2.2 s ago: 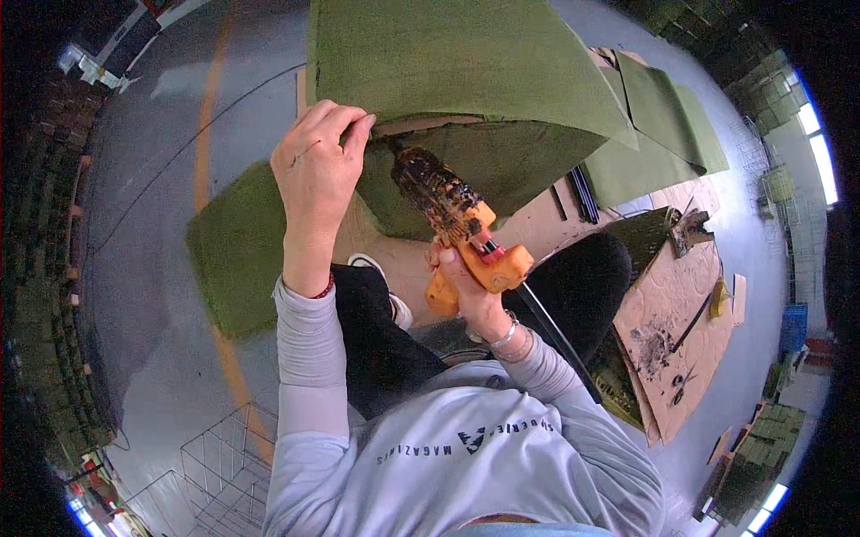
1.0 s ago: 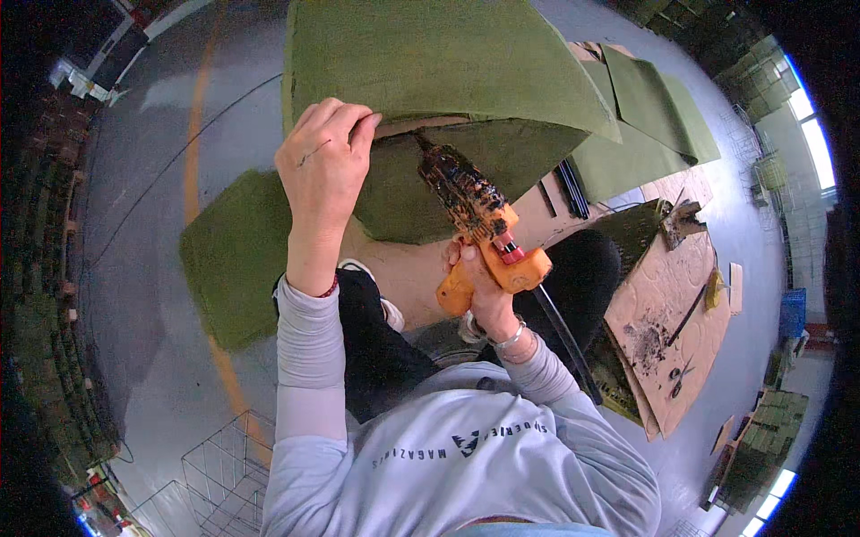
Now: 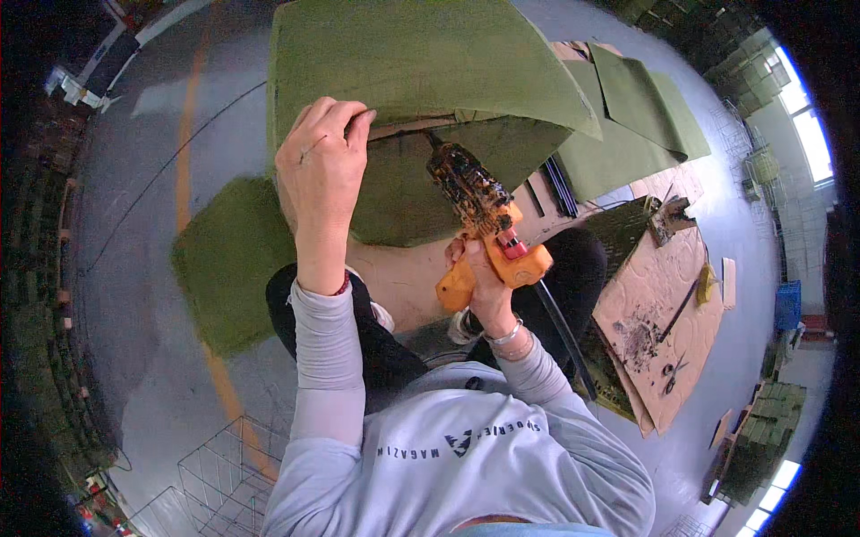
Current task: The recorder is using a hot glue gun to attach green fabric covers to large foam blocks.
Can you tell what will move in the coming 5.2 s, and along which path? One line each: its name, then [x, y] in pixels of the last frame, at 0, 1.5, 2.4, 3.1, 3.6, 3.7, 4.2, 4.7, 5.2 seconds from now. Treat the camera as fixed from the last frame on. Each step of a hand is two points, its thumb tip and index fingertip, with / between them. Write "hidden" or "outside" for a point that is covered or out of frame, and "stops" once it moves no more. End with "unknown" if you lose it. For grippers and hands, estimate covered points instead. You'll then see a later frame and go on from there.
orange hot glue gun: [486, 216] [500, 213] [521, 212] [515, 213] [530, 210] [534, 207] [547, 207] [560, 208] [569, 206]
green fabric cover sheet: [408, 56] [413, 57] [427, 52] [423, 50] [427, 50] [428, 48] [433, 49] stops
left hand: [366, 114]/[357, 111] [417, 104]/[410, 103] [447, 91]/[437, 91] [447, 87]/[436, 87] [460, 89]/[449, 88] [463, 87]/[452, 87] [470, 86]/[461, 86] [477, 87]/[467, 85] [483, 84]/[473, 84]
right hand: [466, 243]/[466, 232] [478, 240]/[478, 229] [499, 237]/[499, 222] [495, 238]/[498, 223] [506, 231]/[506, 223] [511, 229]/[510, 222] [522, 227]/[524, 219] [534, 223]/[537, 219] [550, 222]/[547, 211]

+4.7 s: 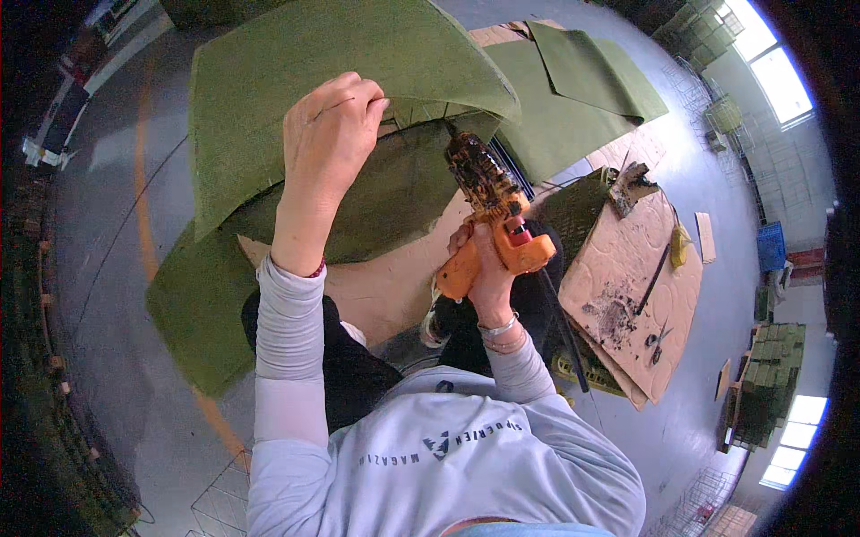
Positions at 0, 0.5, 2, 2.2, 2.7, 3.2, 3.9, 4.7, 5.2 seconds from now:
orange hot glue gun: [497, 205] [507, 202] [518, 197] [521, 197] [523, 200] [512, 195] [534, 189] [569, 172] [565, 176]
green fabric cover sheet: [333, 71] [333, 71] [331, 75] [334, 75] [334, 76] [335, 76] [330, 81] [303, 103] [303, 107]
left hand: [382, 99]/[372, 100] [386, 95]/[378, 97] [407, 91]/[398, 89] [409, 91]/[400, 89] [409, 90]/[400, 89] [415, 86]/[406, 87] [440, 84]/[431, 84] [463, 72]/[457, 70] [461, 74]/[457, 68]
right hand: [472, 226]/[475, 221] [487, 222]/[484, 210] [498, 221]/[497, 210] [500, 216]/[499, 207] [503, 217]/[496, 214] [494, 216]/[487, 217] [517, 207]/[514, 197] [552, 187]/[553, 183] [546, 191]/[548, 188]

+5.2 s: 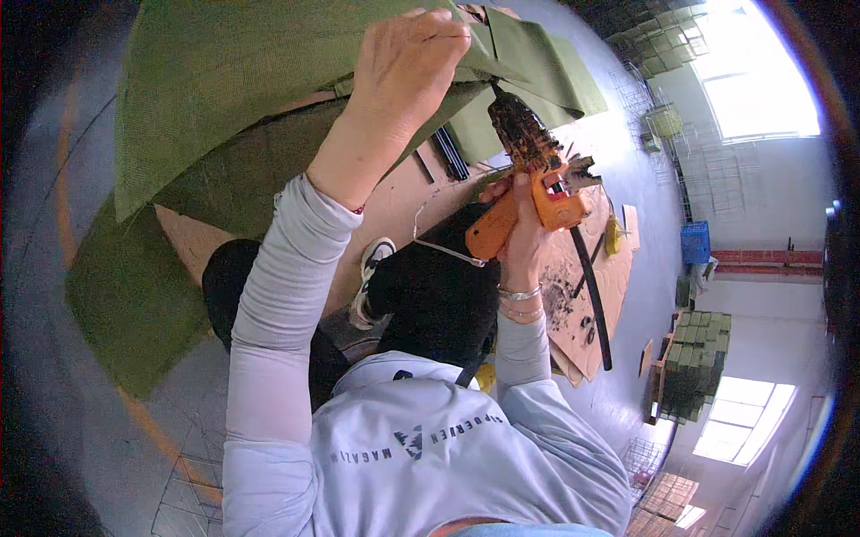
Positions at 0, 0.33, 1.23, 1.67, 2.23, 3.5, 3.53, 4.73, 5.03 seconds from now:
orange hot glue gun: [537, 162] [530, 163] [526, 165] [521, 168] [534, 161] [531, 162] [530, 162] [512, 170] [486, 177]
green fabric cover sheet: [266, 50] [269, 47] [279, 46] [281, 45] [284, 43] [290, 41] [290, 41] [301, 23] [308, 13]
left hand: [459, 42]/[456, 35] [454, 43]/[447, 40] [453, 46]/[445, 42] [449, 49]/[437, 46] [448, 50]/[435, 46] [443, 50]/[432, 49] [442, 50]/[433, 49] [373, 62]/[367, 59] [326, 81]/[319, 78]
right hand: [516, 175]/[517, 172] [510, 179]/[510, 173] [504, 180]/[504, 174] [498, 187]/[504, 176] [508, 175]/[512, 166] [508, 176]/[509, 170] [507, 176]/[509, 169] [493, 187]/[488, 177] [466, 199]/[466, 185]

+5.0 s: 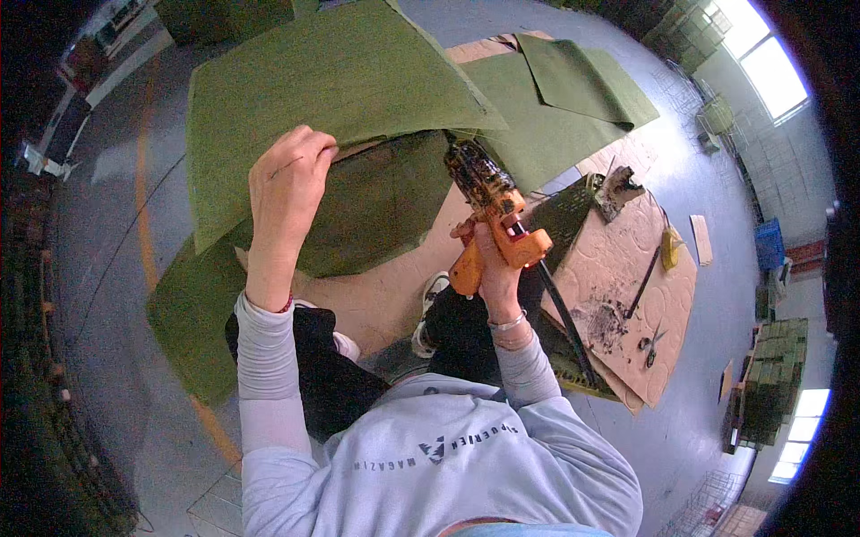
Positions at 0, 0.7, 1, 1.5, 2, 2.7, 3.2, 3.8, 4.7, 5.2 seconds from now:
orange hot glue gun: [496, 204] [434, 221] [401, 230] [360, 247] [302, 272] [268, 279] [350, 275] [664, 196] [607, 229] [617, 228]
green fabric cover sheet: [322, 89] [313, 96] [305, 103] [297, 109] [294, 113] [294, 113] [300, 118] [327, 107] [327, 107] [339, 99]
left hand: [330, 149]/[326, 147] [248, 187]/[243, 182] [227, 200]/[225, 195] [203, 219]/[199, 213] [199, 226]/[194, 220] [199, 232]/[196, 225] [201, 242]/[197, 236] [198, 258]/[198, 249] [304, 256]/[310, 252] [409, 144]/[422, 153]
right hand: [479, 227]/[480, 214] [422, 246]/[422, 239] [394, 260]/[396, 249] [360, 276]/[363, 260] [306, 299]/[308, 281] [272, 308]/[274, 279] [358, 307]/[358, 280] [676, 207]/[668, 196] [612, 233]/[614, 235] [489, 122]/[475, 138]

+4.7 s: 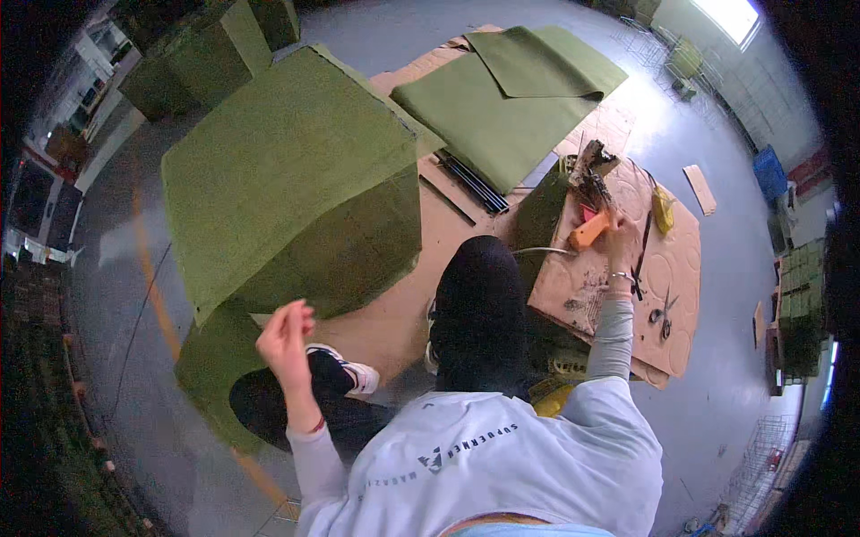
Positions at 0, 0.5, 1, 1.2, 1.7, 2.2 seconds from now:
left hand: [290, 305]/[296, 299] [357, 185]/[374, 188] [373, 181]/[388, 189] stops
right hand: [603, 213]/[606, 215] [433, 140]/[425, 159] [426, 149]/[426, 165] [425, 148]/[424, 164] [427, 132]/[418, 142] [425, 139]/[415, 145]

